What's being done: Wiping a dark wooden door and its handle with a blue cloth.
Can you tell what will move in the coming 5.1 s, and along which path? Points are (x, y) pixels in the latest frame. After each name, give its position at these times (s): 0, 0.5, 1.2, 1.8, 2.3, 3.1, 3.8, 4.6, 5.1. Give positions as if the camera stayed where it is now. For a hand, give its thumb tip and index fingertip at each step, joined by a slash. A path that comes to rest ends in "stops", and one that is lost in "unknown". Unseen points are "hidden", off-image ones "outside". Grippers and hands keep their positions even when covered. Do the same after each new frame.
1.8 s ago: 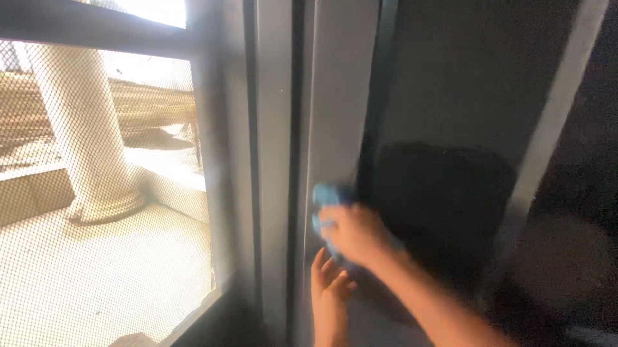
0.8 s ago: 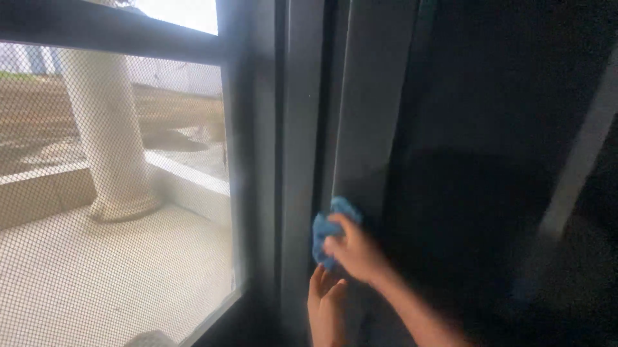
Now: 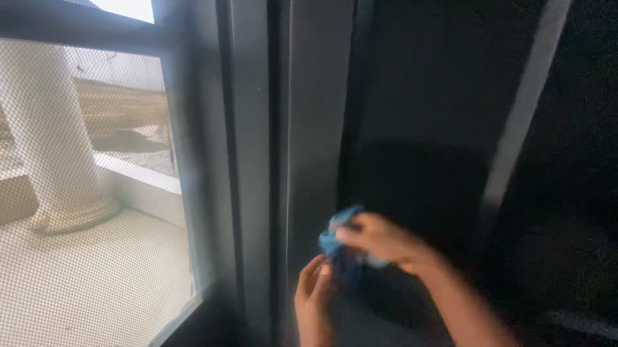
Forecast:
blue cloth: (345, 241) (382, 230) (461, 152) (451, 175) (539, 209) (467, 273) (475, 214) (548, 266) (603, 210)
left hand: (319, 260)/(319, 261) (350, 271)/(347, 263) (371, 276)/(358, 256) (379, 288)/(356, 259) (442, 309)/(442, 257) (460, 330)/(430, 276) (485, 240)/(483, 202) (560, 294)/(581, 267) (504, 276)/(477, 227)
right hand: (334, 228)/(336, 235) (385, 234)/(378, 229) (469, 154)/(485, 133) (436, 202)/(449, 174) (533, 228)/(540, 204) (459, 288)/(441, 270) (520, 263)/(533, 249) (525, 307)/(537, 294) outside

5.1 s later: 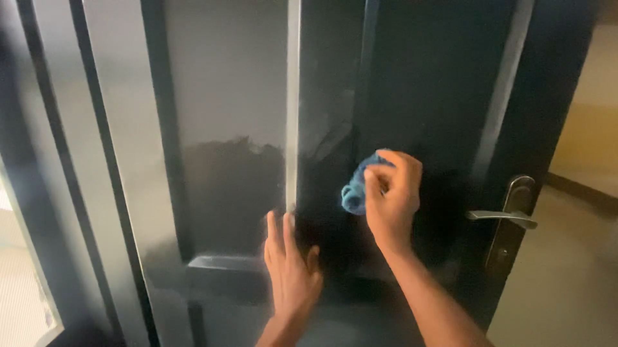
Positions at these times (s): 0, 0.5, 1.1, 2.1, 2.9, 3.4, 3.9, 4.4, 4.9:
blue cloth: (363, 185) (414, 281) (378, 249) (435, 166) (418, 246) (363, 242) (383, 244) (349, 233) (372, 268)
left hand: (314, 250)/(286, 215) (322, 286)/(283, 249) (320, 294)/(287, 252) (318, 297)/(284, 252) (317, 294)/(284, 253) (314, 295)/(283, 255) (316, 293)/(282, 254) (357, 282)/(357, 244) (353, 260)/(352, 236)
right hand: (371, 177)/(386, 157) (401, 265)/(416, 250) (380, 250)/(388, 220) (411, 186)/(435, 164) (380, 252)/(395, 237) (358, 252)/(371, 222) (385, 248)/(386, 229) (369, 236)/(361, 230) (414, 265)/(411, 260)

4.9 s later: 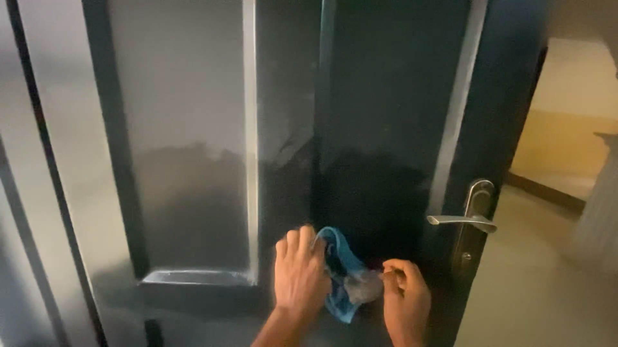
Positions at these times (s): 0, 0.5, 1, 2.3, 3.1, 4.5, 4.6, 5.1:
blue cloth: (346, 275) (349, 286) (345, 278) (283, 200) (299, 213) (226, 269) (247, 270) (305, 261)
left hand: (325, 268)/(325, 242) (338, 276)/(346, 257) (333, 277)/(339, 262) (284, 228)/(267, 183) (227, 306)/(226, 256) (191, 299)/(183, 261) (193, 304)/(187, 265) (231, 322)/(232, 269)
right hand: (389, 270)/(387, 265) (377, 279)/(378, 266) (361, 300)/(372, 272) (290, 253)/(288, 228) (286, 235)/(295, 247) (216, 301)/(207, 279) (245, 298)/(242, 290) (271, 290)/(277, 289)

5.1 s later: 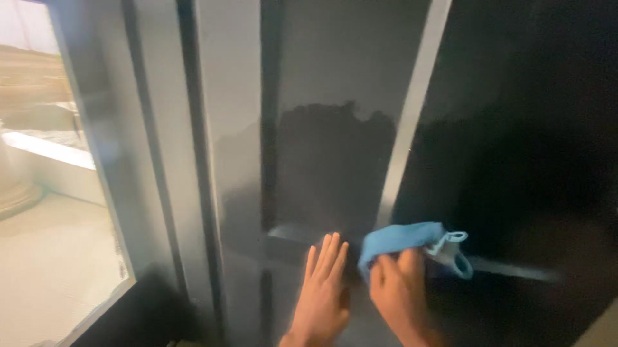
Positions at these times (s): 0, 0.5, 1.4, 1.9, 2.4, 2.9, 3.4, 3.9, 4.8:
blue cloth: (413, 246) (454, 234) (437, 262) (442, 264) (513, 260) (547, 236) (532, 238) (565, 232) (560, 279)
left hand: (340, 296)/(343, 243) (342, 297)/(349, 239) (340, 294)/(350, 240) (357, 289)/(357, 245) (483, 314)/(485, 275) (592, 248)/(563, 209) (568, 271)/(580, 253) (592, 252)/(582, 239) (571, 284)/(552, 277)
right hand: (374, 270)/(377, 268) (397, 254)/(402, 263) (413, 277)/(420, 271) (427, 266)/(430, 272) (502, 273)/(501, 262) outside outside outside outside

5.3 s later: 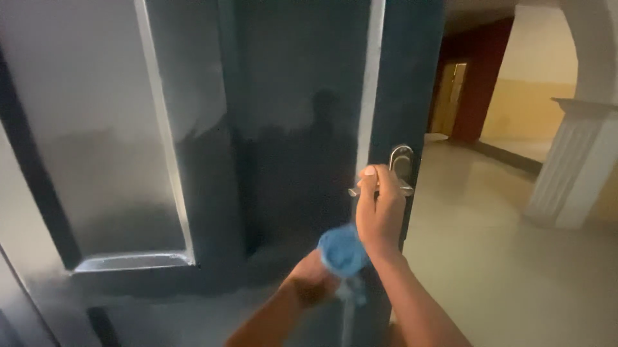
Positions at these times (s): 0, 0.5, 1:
blue cloth: (344, 254) (343, 204) (303, 105)
left hand: (355, 264)/(362, 255) (323, 211)/(341, 197) (328, 143)/(327, 118)

